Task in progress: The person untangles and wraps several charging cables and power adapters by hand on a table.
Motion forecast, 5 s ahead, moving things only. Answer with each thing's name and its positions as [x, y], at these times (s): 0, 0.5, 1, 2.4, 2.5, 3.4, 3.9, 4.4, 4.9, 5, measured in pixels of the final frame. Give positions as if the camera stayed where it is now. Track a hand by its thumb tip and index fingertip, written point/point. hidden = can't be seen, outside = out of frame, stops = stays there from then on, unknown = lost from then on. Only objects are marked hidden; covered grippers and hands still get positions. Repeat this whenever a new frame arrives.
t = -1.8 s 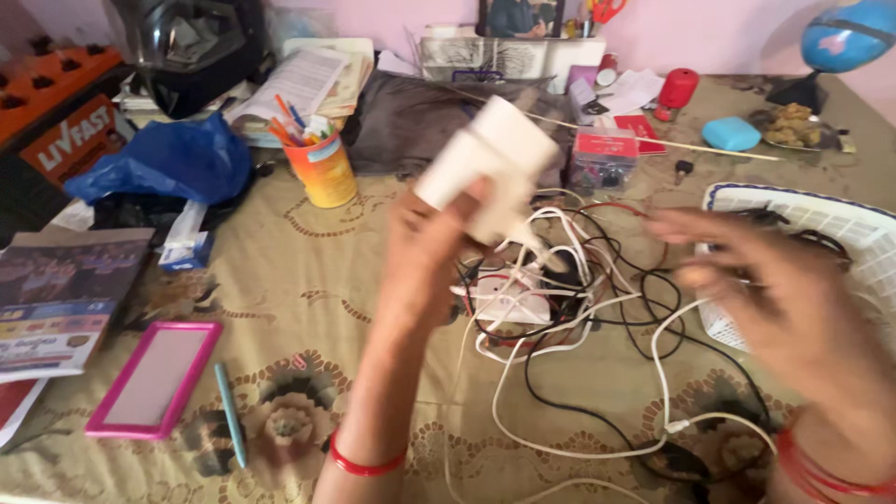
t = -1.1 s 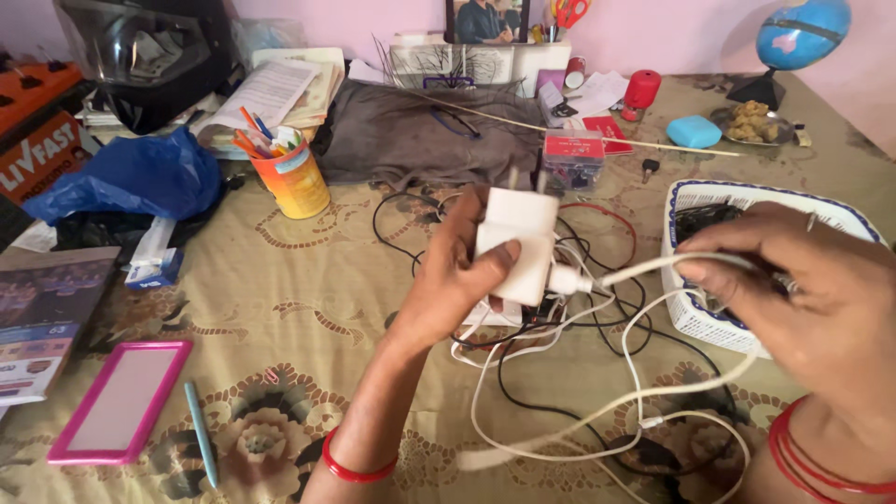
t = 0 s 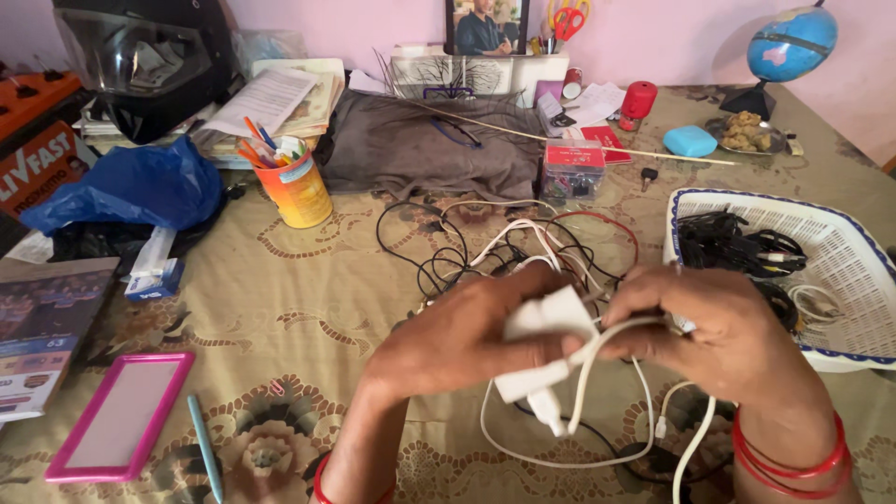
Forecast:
white power adapter with cream cable: [543, 342] [548, 282] [503, 218] [501, 245] [498, 243] [503, 248] [497, 246] [502, 248] [501, 273] [498, 270]
left hand: [568, 349]/[558, 308] [536, 255]/[539, 228] [470, 195]/[494, 184] [536, 270]/[525, 217] [541, 272]/[530, 222] [553, 283]/[518, 229] [551, 280]/[515, 225] [556, 289]/[521, 231] [544, 308]/[512, 241] [542, 310]/[513, 238]
right hand: [613, 349]/[622, 320] [624, 299]/[628, 274] [562, 323]/[556, 281] [617, 272]/[626, 258] [618, 272]/[622, 256] [627, 275]/[626, 255] [621, 280]/[626, 255] [617, 285]/[623, 262] [602, 297]/[609, 273] [599, 295]/[608, 277]

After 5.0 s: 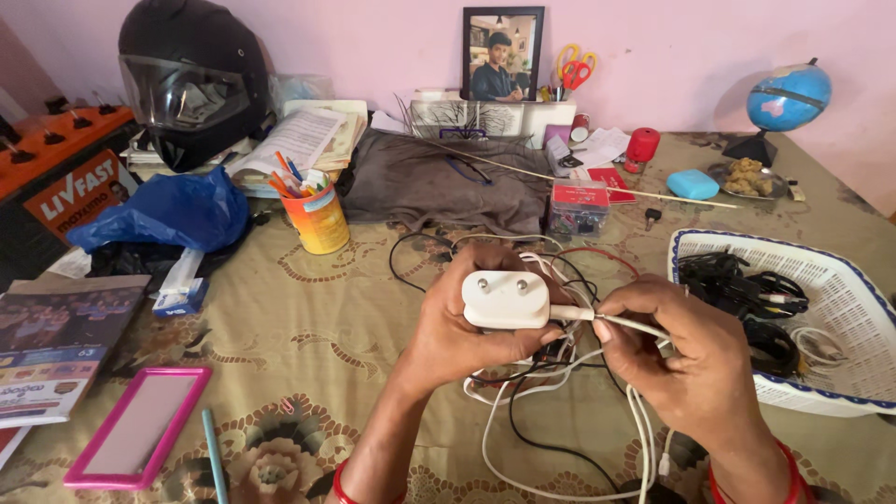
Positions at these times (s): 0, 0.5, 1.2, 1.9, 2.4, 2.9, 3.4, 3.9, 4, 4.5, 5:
white power adapter with cream cable: [505, 300] [495, 294] [486, 273] [506, 282] [390, 226] [546, 371] [557, 297] [440, 229] [444, 228] [568, 330] [556, 314]
left hand: [546, 339]/[520, 270] [531, 338]/[510, 270] [520, 304]/[516, 263] [525, 287]/[522, 256] [388, 219]/[401, 209] [559, 385]/[565, 348] [563, 291]/[539, 270] [449, 225]/[408, 206] [456, 224]/[420, 208] [574, 334]/[546, 305] [568, 320]/[554, 281]
right hand: [601, 328]/[609, 310] [593, 335]/[597, 313] [587, 327]/[574, 306] [571, 324]/[581, 307] [647, 282]/[637, 265] [680, 276]/[672, 272] [587, 306]/[575, 272] [508, 447]/[498, 412] [570, 442]/[547, 404] [696, 289]/[680, 273] [586, 325]/[574, 300]

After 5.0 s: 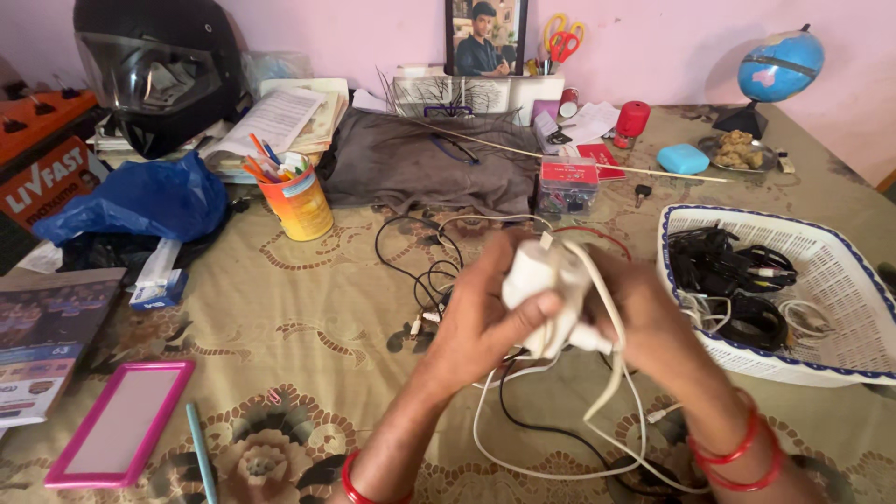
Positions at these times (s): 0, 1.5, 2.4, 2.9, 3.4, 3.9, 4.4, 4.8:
white power adapter with cream cable: [545, 294] [524, 290] [484, 249] [434, 224] [544, 307] [549, 298] [504, 263] [514, 268]
left hand: [556, 300]/[542, 260] [544, 289]/[534, 244] [494, 224]/[488, 222] [455, 207]/[419, 193] [565, 322]/[561, 259] [572, 305]/[562, 251] [488, 235]/[497, 229] [536, 269]/[497, 221]
right hand: [576, 303]/[564, 278] [570, 306]/[557, 279] [527, 360]/[525, 328] [525, 407]/[519, 383] [655, 297]/[646, 267] [602, 290]/[599, 252] [564, 338]/[566, 296] [571, 329]/[584, 315]

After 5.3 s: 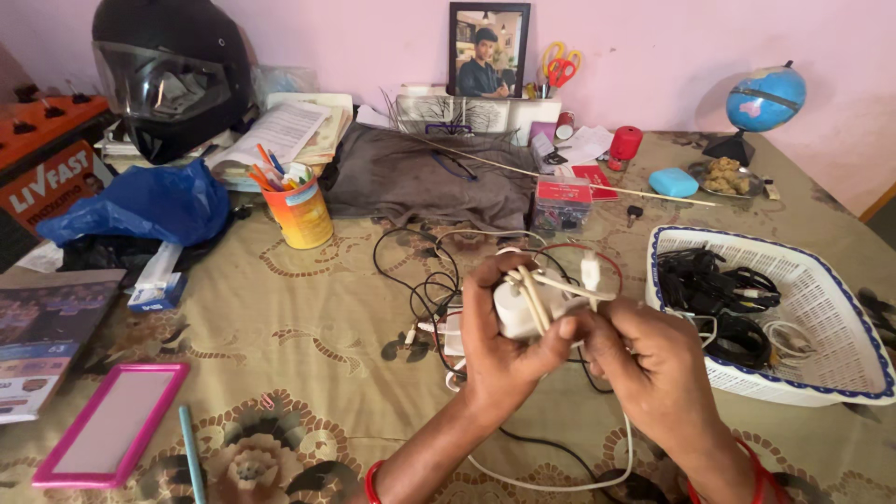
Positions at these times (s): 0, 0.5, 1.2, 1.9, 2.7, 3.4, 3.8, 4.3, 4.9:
white power adapter with cream cable: [535, 302] [528, 302] [618, 259] [773, 330] [780, 336] stops
white USB cable: [518, 483] [518, 483] [518, 483] [518, 483] [639, 359] [521, 368] [492, 375] [450, 364] [485, 372]
left hand: [569, 322]/[518, 261] [540, 295]/[515, 249] [582, 310]/[533, 230] [512, 332]/[500, 235] [505, 393]/[512, 345] [506, 370]/[520, 356] [488, 365]/[509, 360] [414, 319]/[431, 294] [494, 390]/[498, 357]
right hand: [585, 325]/[588, 331] [614, 348]/[653, 265] [636, 291]/[650, 221] [772, 326]/[813, 296] [688, 323]/[681, 321] [531, 362]/[515, 348] [522, 361]/[514, 315] [491, 438]/[479, 406] [507, 436]/[509, 448]

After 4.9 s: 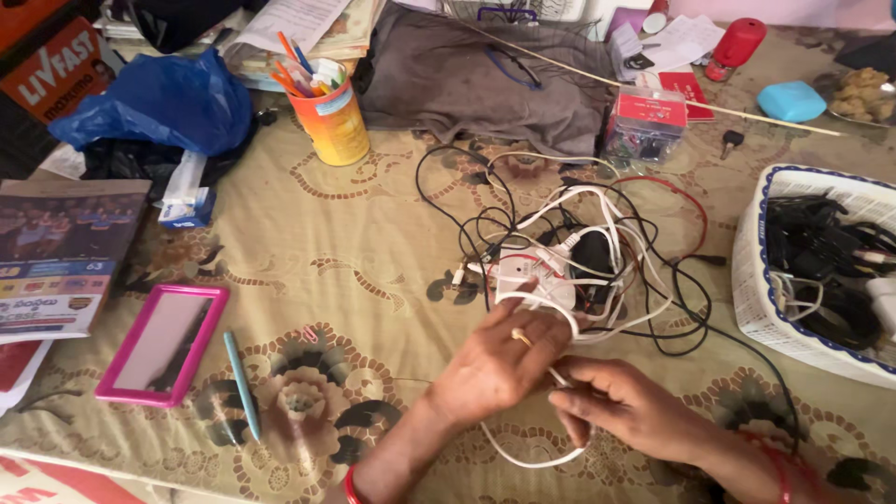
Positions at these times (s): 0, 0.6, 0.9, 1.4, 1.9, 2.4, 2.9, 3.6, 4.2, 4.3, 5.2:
white USB cable: [549, 343] [583, 361] [601, 378] [509, 309] [556, 347] [530, 322] [532, 321] [612, 356] [430, 274] [438, 273] [542, 363]
left hand: [552, 354]/[563, 321] [570, 375]/[558, 349] [560, 375]/[565, 397] [469, 280]/[500, 276] [529, 333]/[535, 323] [487, 303]/[524, 320] [539, 365]/[533, 341] [527, 361]/[524, 371] [375, 261]/[407, 262] [391, 261]/[416, 254] [519, 385]/[536, 376]
right hand: [559, 399]/[559, 409] [639, 372]/[620, 378] [614, 344]/[597, 334] [501, 450]/[498, 432] [580, 397]/[582, 391] [536, 378]/[521, 381] [551, 391]/[556, 375] [836, 199]/[810, 163] [576, 354]/[551, 305] [543, 400]/[523, 342] [589, 326]/[577, 302]

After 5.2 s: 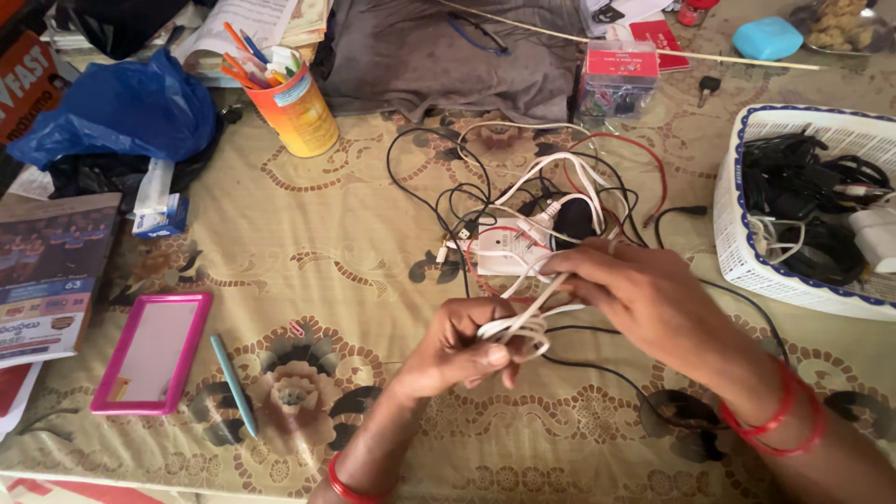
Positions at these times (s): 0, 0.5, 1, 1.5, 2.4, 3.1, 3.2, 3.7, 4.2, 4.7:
white USB cable: [515, 330] [467, 273] [505, 291] [521, 297] [542, 290] [518, 301] [518, 301] [522, 284] [518, 287] [504, 290]
left hand: [502, 354]/[521, 344] [481, 282]/[483, 258] [516, 307]/[518, 297] [526, 314]/[527, 287] [535, 307]/[531, 282] [514, 297]/[512, 286] [515, 302]/[514, 287] [517, 291]/[510, 272] [511, 275]/[506, 259] [455, 247]/[469, 245]
right hand: [569, 290]/[555, 268] [520, 342]/[519, 315] [522, 315]/[524, 272] [541, 301]/[534, 278] [543, 285]/[542, 268] [541, 293]/[527, 268] [541, 293]/[527, 276] [540, 277]/[541, 258] [537, 278]/[534, 265] [536, 286]/[519, 277]

